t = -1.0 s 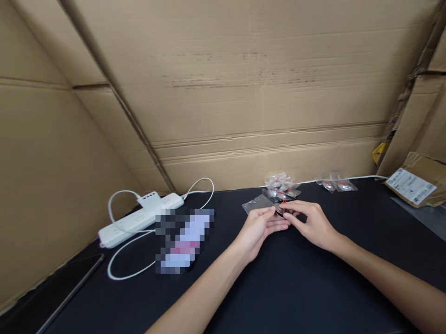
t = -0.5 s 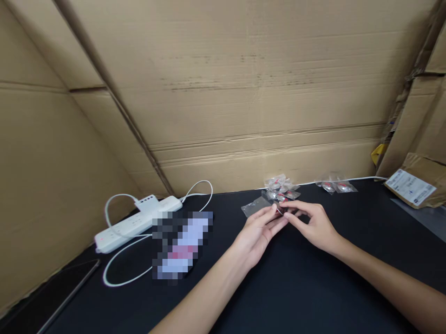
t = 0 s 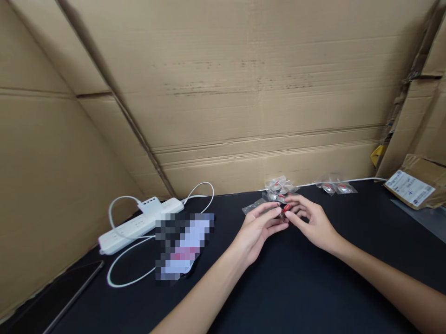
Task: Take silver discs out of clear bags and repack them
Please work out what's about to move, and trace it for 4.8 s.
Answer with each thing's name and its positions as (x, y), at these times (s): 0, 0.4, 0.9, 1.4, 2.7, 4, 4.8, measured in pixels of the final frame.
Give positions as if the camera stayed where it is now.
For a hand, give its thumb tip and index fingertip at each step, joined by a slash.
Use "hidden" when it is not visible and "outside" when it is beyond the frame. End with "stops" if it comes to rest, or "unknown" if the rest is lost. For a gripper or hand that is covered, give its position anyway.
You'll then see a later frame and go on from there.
silver disc with red tab: (284, 211) (283, 213) (286, 215) (286, 212) (286, 210) (285, 211) (291, 218)
left hand: (282, 209)/(281, 204) (282, 210)/(280, 204) (292, 222)/(289, 207) (290, 218)/(283, 206) (289, 217)/(281, 217) (278, 204)/(279, 213) (287, 214)/(281, 222)
right hand: (287, 215)/(283, 204) (288, 211)/(288, 211) (289, 212)/(291, 219) (290, 214)/(295, 221) (288, 215)/(289, 221) (291, 208)/(298, 217) (292, 216)/(303, 221)

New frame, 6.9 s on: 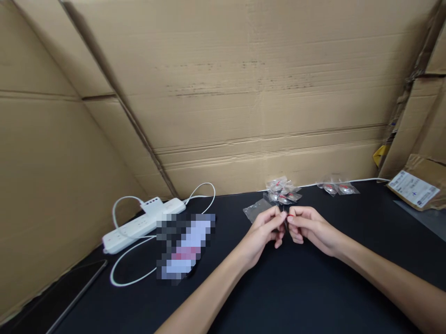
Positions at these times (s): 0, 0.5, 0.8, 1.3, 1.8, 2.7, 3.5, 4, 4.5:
silver disc with red tab: (286, 222) (287, 221) (286, 220) (286, 219) (280, 211) (286, 214) stops
silver disc with red tab: (289, 221) (289, 221) (288, 220) (288, 219) (281, 209) (287, 212) stops
left hand: (288, 213)/(282, 226) (289, 215)/(286, 225) (288, 215)/(285, 217) (287, 215)/(287, 210) (277, 206)/(278, 208) (280, 208)/(286, 211) (281, 208)/(285, 208) stops
right hand: (288, 219)/(298, 227) (287, 219)/(300, 227) (286, 213)/(297, 227) (286, 215)/(293, 220) (286, 218)/(289, 212) (293, 220)/(287, 213) (294, 218)/(287, 214) (294, 216)/(286, 209) (288, 216)/(285, 209)

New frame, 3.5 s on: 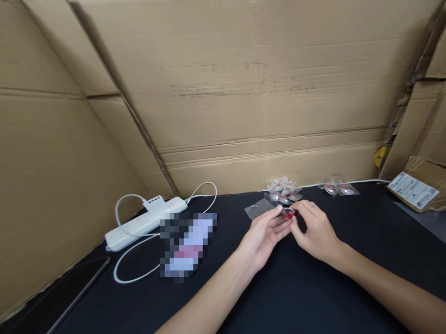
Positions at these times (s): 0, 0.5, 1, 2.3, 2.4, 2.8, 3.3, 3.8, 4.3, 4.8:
silver disc with red tab: (288, 212) (288, 211) (287, 211) (292, 200) (294, 197) (291, 201) (292, 204) (288, 208) (289, 206) (285, 220)
silver disc with red tab: (289, 211) (289, 209) (287, 209) (292, 198) (294, 195) (291, 200) (292, 202) (288, 206) (289, 204) (285, 218)
small clear plastic bag: (258, 209) (258, 209) (258, 209) (258, 209) (258, 209) (266, 212) (278, 215) (282, 213) (284, 210) (284, 223)
left hand: (282, 208)/(286, 208) (281, 207)/(286, 205) (280, 207)/(285, 205) (270, 200)/(272, 204) (265, 198)/(265, 200) (265, 216)/(260, 207) (273, 208)/(271, 204) (274, 203)/(276, 202) (272, 201)/(275, 201) (291, 222)/(291, 215)
right hand: (295, 217)/(288, 213) (295, 216)/(288, 209) (289, 215)/(286, 209) (294, 206)/(295, 204) (296, 203)/(298, 203) (293, 208)/(295, 207) (294, 208)/(295, 208) (292, 212)/(294, 213) (293, 211)/(295, 212) (288, 227)/(292, 224)

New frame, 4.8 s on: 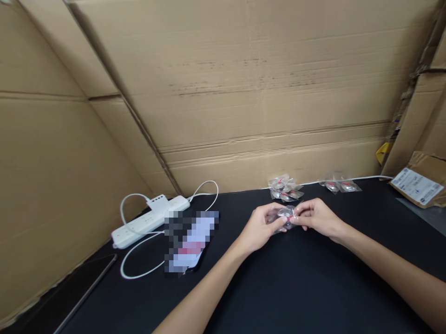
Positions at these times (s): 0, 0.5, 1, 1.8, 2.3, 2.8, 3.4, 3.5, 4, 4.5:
silver disc with red tab: (286, 217) (283, 216) (276, 215) (290, 225) (290, 226) (287, 223) (287, 225) (289, 228) (296, 238) (298, 244)
silver disc with red tab: (286, 215) (283, 215) (276, 214) (290, 224) (290, 225) (287, 222) (287, 224) (289, 227) (296, 236) (297, 242)
small clear plastic bag: (283, 220) (282, 221) (279, 218) (288, 226) (289, 224) (288, 219) (281, 202) (284, 207) (301, 244) (304, 265)
left hand: (291, 218)/(292, 212) (293, 216)/(291, 212) (288, 211)/(283, 206) (284, 207)/(285, 212) (281, 206)/(284, 202) (279, 205)/(279, 204) (284, 212)/(284, 224) (286, 214)/(286, 223) (292, 220)/(286, 229) (292, 228)/(285, 237)
right hand: (288, 223)/(293, 220) (290, 217)/(291, 218) (295, 203)/(290, 205) (293, 206)/(296, 203) (296, 204)/(292, 201) (297, 201)/(296, 200) (288, 212)/(290, 217) (287, 213)/(290, 218) (293, 221)/(293, 220) (300, 226)/(299, 225)

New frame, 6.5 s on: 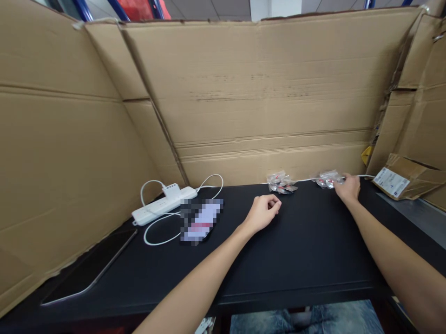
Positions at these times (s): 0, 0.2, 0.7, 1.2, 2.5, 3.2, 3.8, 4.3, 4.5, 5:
small clear plastic bag: hidden hidden (288, 187) (287, 187) (276, 203) (280, 207) (274, 188) stops
silver disc with red tab: hidden hidden hidden (288, 187) (274, 202) (278, 206) (265, 187) (261, 186) (265, 186) (267, 187)
silver disc with red tab: hidden hidden hidden (289, 186) (275, 201) (278, 205) (266, 186) (261, 185) (266, 185) (268, 186)
left hand: (281, 202)/(282, 208) (276, 206)/(276, 207) (276, 207)/(274, 204) (278, 193)/(280, 200) (283, 200)/(286, 195) (283, 207)/(290, 201) (272, 186)/(270, 187) (268, 183)/(266, 184) stops
right hand: (334, 180)/(338, 175) (323, 183)/(322, 181) (293, 192)/(292, 193) (297, 183)/(299, 185) (282, 191)/(279, 191) (283, 189)/(281, 194) (293, 179)/(292, 187) (286, 187)/(283, 187) stops

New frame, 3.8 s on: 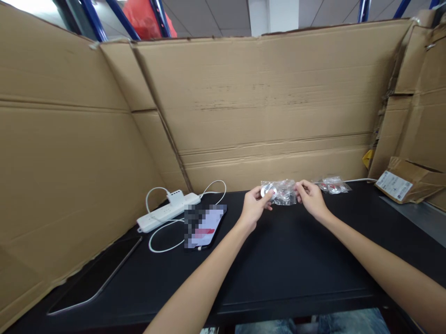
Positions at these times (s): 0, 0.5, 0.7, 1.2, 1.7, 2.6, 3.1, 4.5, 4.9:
small clear plastic bag: (277, 193) (273, 191) (275, 192) (275, 191) (276, 194) (262, 202) (254, 206) stops
silver disc with red tab: (268, 192) (264, 190) (268, 191) (270, 191) (277, 194) (294, 199) (286, 206) (278, 208) (278, 207)
silver disc with red tab: (269, 191) (265, 189) (269, 190) (271, 190) (278, 193) (295, 198) (287, 204) (299, 203) hidden
left hand: (275, 191)/(273, 192) (271, 188)/(269, 189) (272, 188)/(272, 190) (269, 188)/(271, 189) (275, 191)/(270, 192) (249, 197)/(249, 194) (293, 215)/(290, 197) (282, 217)/(287, 202) (283, 215)/(286, 200)
right hand: (295, 183)/(295, 191) (289, 191)/(286, 192) (286, 193)/(284, 196) (287, 192)/(285, 193) (283, 196)/(281, 193) (295, 193)/(295, 194) (283, 199)/(286, 201) (297, 201)/(297, 203) (283, 206)/(282, 205)

